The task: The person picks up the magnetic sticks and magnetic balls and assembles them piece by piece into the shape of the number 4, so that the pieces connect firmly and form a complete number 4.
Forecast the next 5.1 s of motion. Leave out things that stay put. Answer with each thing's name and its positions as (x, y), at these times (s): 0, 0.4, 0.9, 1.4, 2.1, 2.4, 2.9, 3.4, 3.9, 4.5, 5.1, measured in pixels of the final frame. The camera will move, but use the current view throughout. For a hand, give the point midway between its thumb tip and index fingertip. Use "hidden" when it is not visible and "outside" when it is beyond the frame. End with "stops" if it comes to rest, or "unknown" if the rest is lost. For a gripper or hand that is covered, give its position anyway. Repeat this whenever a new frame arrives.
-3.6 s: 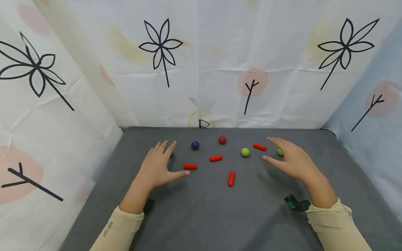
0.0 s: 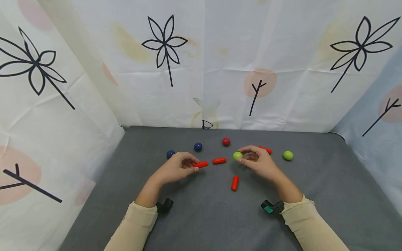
red magnetic stick: (201, 165) (206, 167) (211, 170) (211, 170) (211, 171) (212, 172) (213, 177) (209, 184) (207, 187) (207, 189) (206, 192)
green magnetic ball: (238, 156) (229, 162) (225, 165) (223, 167) (223, 168) (223, 168) (220, 172) (218, 176) (216, 176) (215, 177) (214, 180)
left hand: (198, 168) (202, 171) (207, 174) (207, 174) (207, 175) (208, 176) (211, 180) (209, 185) (208, 187) stops
right hand: (238, 157) (229, 163) (224, 167) (223, 168) (222, 170) (222, 170) (219, 174) (217, 175) (217, 176) (215, 177) (214, 179)

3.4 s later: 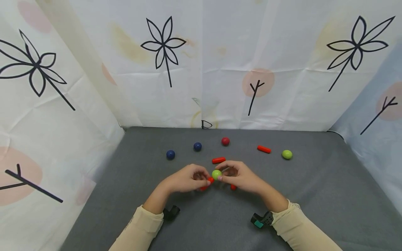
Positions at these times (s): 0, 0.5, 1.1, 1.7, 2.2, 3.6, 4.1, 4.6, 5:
red magnetic stick: (208, 183) (207, 186) (206, 188) (206, 191) (204, 188) (197, 182) stops
green magnetic ball: (217, 175) (215, 175) (214, 176) (213, 179) (210, 175) (200, 170) stops
left hand: (209, 184) (208, 186) (208, 186) (208, 188) (205, 184) (196, 181) stops
right hand: (216, 174) (216, 175) (214, 177) (213, 179) (224, 167) (287, 144) (285, 150) (287, 153) (287, 154)

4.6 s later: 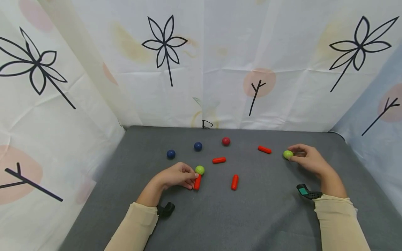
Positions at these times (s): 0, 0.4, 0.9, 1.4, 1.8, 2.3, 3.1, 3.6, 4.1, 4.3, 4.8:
green magnetic ball: (288, 155) (288, 155) (279, 152) (255, 152) (236, 162) (212, 183) (201, 192) (200, 194) stops
right hand: (288, 154) (288, 154) (279, 151) (255, 153) (236, 164) (211, 185) (200, 194) (199, 196) stops

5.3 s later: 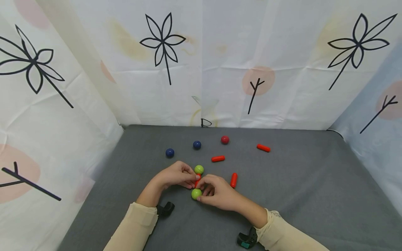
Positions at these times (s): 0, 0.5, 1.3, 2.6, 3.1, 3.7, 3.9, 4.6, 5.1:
red magnetic stick: (234, 181) (234, 181) (234, 181) (232, 180) (232, 179) (225, 181) (219, 182) (211, 188) (209, 188)
right hand: (196, 196) (197, 194) (218, 171) (233, 178) (234, 180) (226, 182) (221, 184) (212, 189) (209, 190)

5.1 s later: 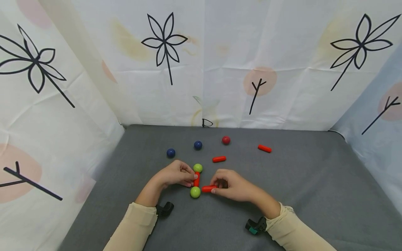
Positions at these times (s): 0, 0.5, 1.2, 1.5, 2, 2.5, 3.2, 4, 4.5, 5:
right hand: (210, 191) (209, 192) (208, 193) (209, 192) (209, 192) (209, 194) (209, 189) (230, 140) (226, 138) (226, 141)

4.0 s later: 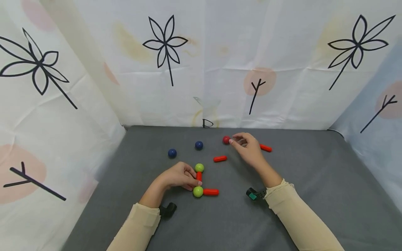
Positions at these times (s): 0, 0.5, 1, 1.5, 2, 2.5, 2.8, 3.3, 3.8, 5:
red magnetic ball: (227, 140) (227, 140) (227, 141) (228, 140) (231, 145) (229, 169) (227, 182) (225, 189) (223, 191) (223, 192)
right hand: (230, 140) (227, 138) (227, 141) (227, 140) (231, 144) (229, 171) (227, 183) (224, 190) (222, 192) (222, 193)

